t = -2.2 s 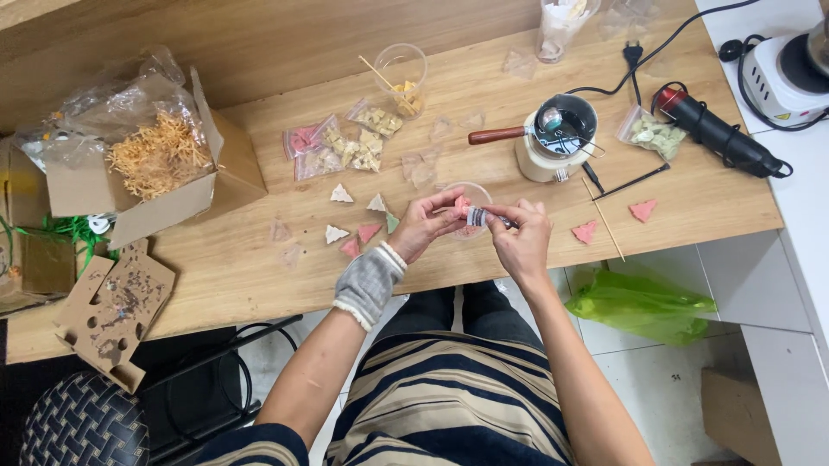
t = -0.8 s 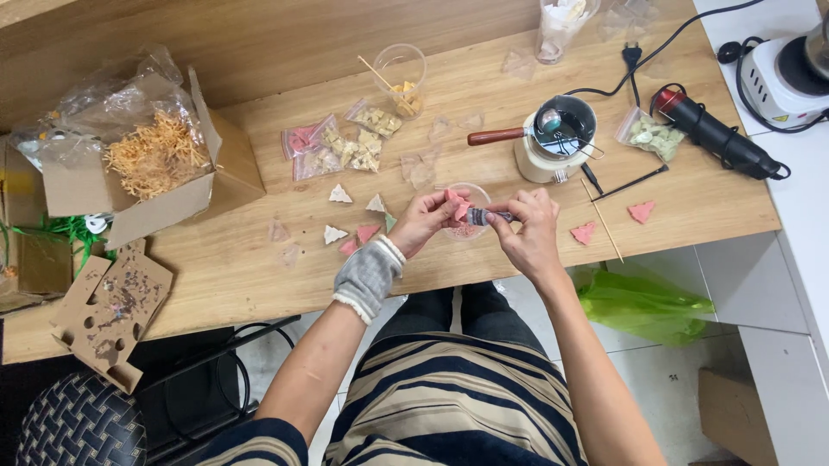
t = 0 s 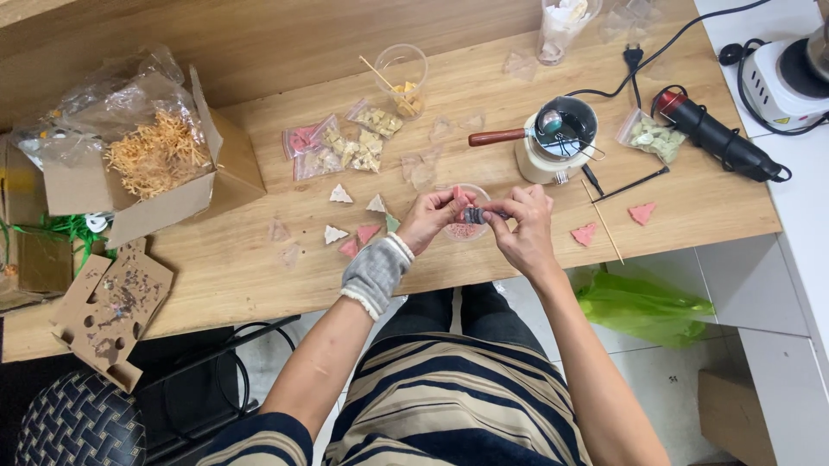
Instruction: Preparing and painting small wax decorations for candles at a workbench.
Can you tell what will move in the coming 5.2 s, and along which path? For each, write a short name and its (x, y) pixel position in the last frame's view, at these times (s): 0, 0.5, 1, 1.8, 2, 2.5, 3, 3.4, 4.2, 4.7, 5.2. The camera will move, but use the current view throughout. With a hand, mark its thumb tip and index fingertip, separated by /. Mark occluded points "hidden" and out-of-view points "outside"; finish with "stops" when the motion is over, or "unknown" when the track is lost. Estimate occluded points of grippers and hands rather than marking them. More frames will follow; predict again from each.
right hand: (483, 216)/(483, 210) (489, 211)/(490, 206) (489, 210)/(492, 207) (485, 211)/(488, 211) (489, 213)/(492, 211) (486, 214)/(489, 213) (495, 212)/(499, 212) (490, 205)/(493, 201) (491, 202)/(495, 199) (488, 205)/(491, 200) (497, 206)/(501, 204)

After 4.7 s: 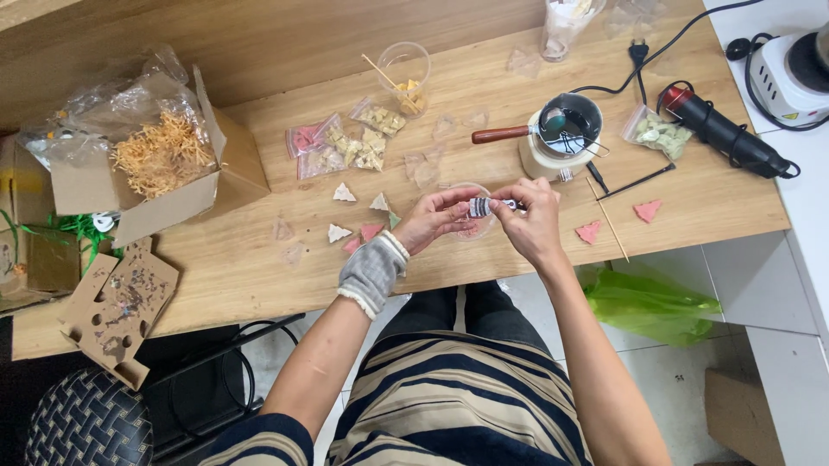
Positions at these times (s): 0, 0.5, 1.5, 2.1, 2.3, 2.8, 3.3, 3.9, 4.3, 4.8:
black-and-white striped scraper: (490, 206) (495, 207) (485, 214) (486, 218) (486, 213) (499, 218) (508, 217) (514, 218) (526, 235) (511, 241)
left hand: (464, 205)/(480, 192) (456, 190)/(469, 197) (459, 202)/(468, 192) (455, 194)/(465, 189) (457, 196)/(468, 188) (462, 208)/(463, 193) (473, 214)/(472, 192) (474, 210)/(472, 187) (464, 197)/(474, 184) (450, 196)/(465, 185)
right hand: (489, 205)/(492, 200) (498, 205)/(502, 204) (486, 209)/(489, 211) (488, 214)/(491, 215) (489, 209)/(494, 209) (505, 213)/(508, 210) (511, 212)/(510, 211) (515, 216)/(515, 213) (526, 242)/(527, 230) (603, 204)/(606, 210)

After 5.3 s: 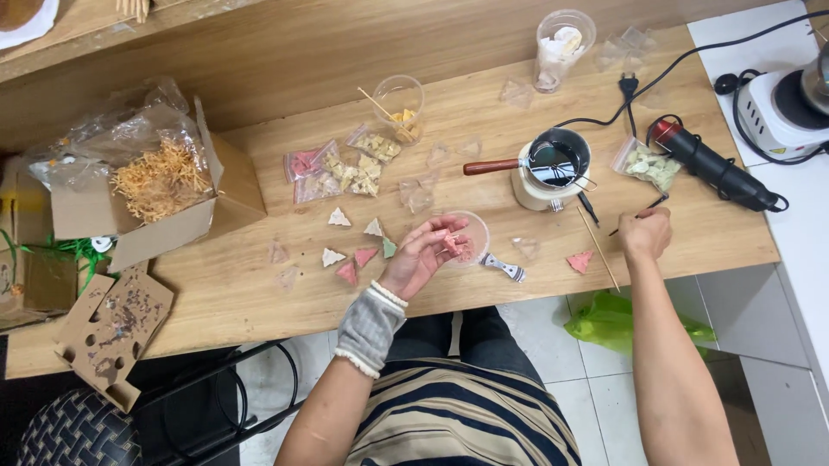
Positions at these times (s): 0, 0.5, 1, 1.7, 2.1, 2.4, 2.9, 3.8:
thin black brush: (640, 214) (608, 221) (571, 219) (645, 200) (632, 203) (633, 201) (623, 206) (537, 231)
right hand: (627, 220)/(645, 216) (597, 238)/(592, 218) (562, 230)/(557, 219) (633, 215)/(637, 213) (625, 220)/(619, 212) (629, 241)/(619, 225) (626, 239)/(615, 227) (522, 246)/(516, 240)

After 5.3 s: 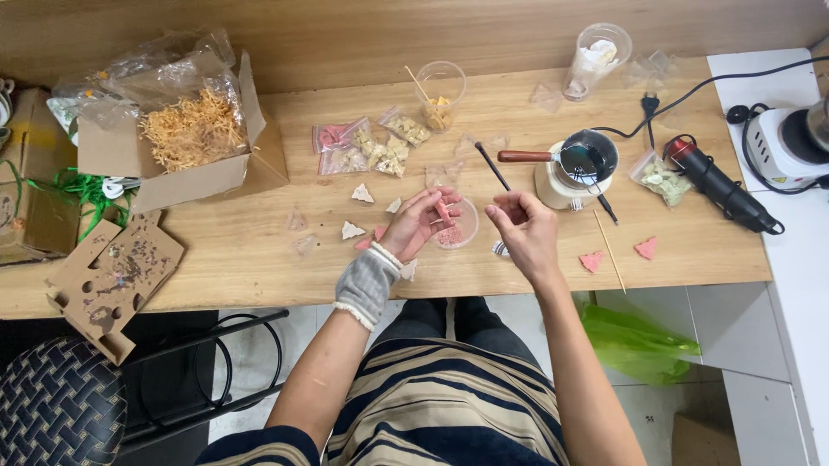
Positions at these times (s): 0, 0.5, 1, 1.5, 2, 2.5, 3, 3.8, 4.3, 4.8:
pink wax tree: (442, 212) (441, 200) (442, 203) (434, 201) (431, 203) (437, 203) (443, 203) stops
thin black brush: (499, 176) (511, 206) (490, 209) (501, 215) (506, 213) (500, 214) (504, 216) (491, 209) (493, 222) (505, 223)
left hand: (434, 194)/(450, 190) (438, 176)/(455, 193) (444, 179)/(457, 195) (427, 177)/(448, 196) (427, 177)/(444, 198) (433, 176)/(447, 201) (440, 177)/(466, 185) (438, 175)/(461, 186) (436, 174)/(445, 197) (436, 171)/(460, 187)
right hand: (496, 205)/(503, 210) (536, 198)/(525, 198) (510, 205)/(502, 202) (518, 211)/(511, 214) (509, 207)/(505, 210) (517, 210)/(510, 210) (522, 218)/(512, 215) (509, 217)/(503, 209) (507, 229)/(499, 228) (521, 228)/(511, 224)

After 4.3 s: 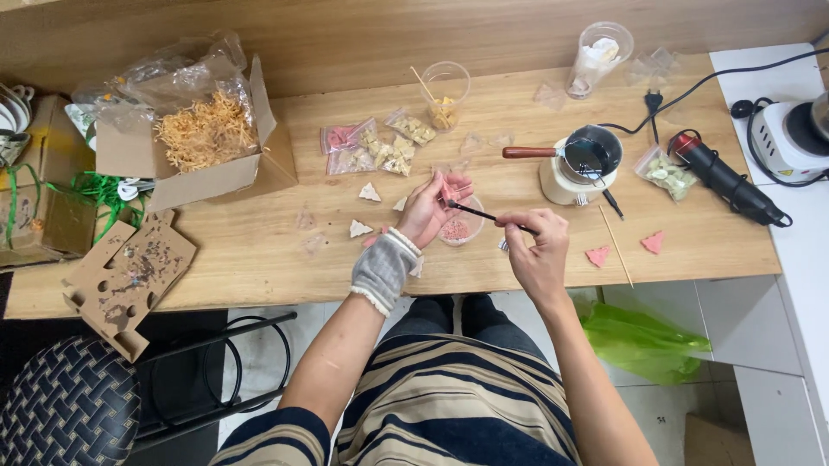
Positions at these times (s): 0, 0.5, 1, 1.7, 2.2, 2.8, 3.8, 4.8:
thin black brush: (491, 216) (503, 217) (486, 222) (500, 224) (494, 196) (493, 203) (499, 192) (496, 212)
left hand: (435, 172)/(444, 194) (434, 169)/(458, 183) (445, 179)/(454, 183) (438, 179)/(457, 187) (425, 167)/(464, 179) (441, 175)/(463, 198) (443, 182)/(478, 194) (444, 171)/(463, 180)
right hand: (505, 223)/(497, 222) (519, 222)/(509, 218) (504, 228)/(497, 224) (506, 230)/(500, 229) (515, 200)/(507, 193) (508, 208)/(502, 207) (528, 192)/(516, 188) (513, 213)/(506, 212)

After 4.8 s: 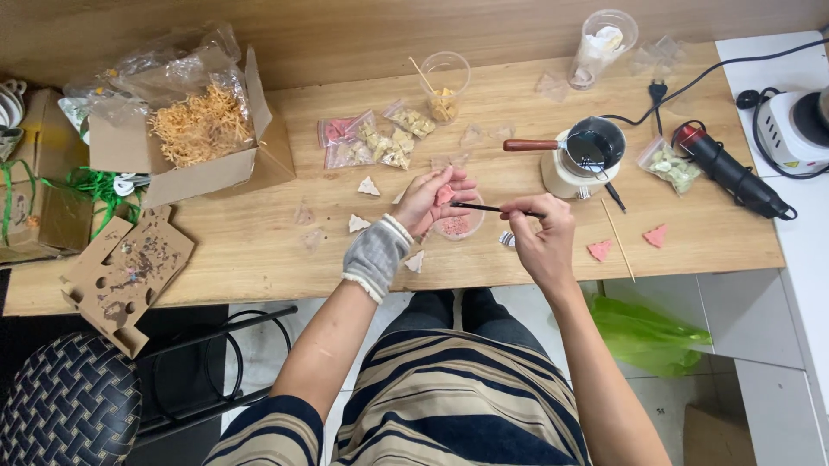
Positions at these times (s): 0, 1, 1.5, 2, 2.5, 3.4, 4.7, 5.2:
thin black brush: (497, 208) (509, 200) (505, 188) (511, 196) (516, 201) (513, 208) (522, 200) (495, 191)
left hand: (445, 166)/(464, 175) (445, 169)/(466, 174) (441, 169)/(461, 173) (435, 177)/(459, 180) (448, 188)/(464, 183) (443, 184)/(459, 182) (447, 193)/(459, 191) (431, 165)/(467, 178)
right hand: (515, 209)/(507, 208) (513, 198)/(509, 200) (523, 187)/(515, 187) (522, 190)/(519, 186) (517, 194)/(507, 194) (508, 204)/(500, 201) (526, 197)/(517, 194) (506, 191)/(498, 185)

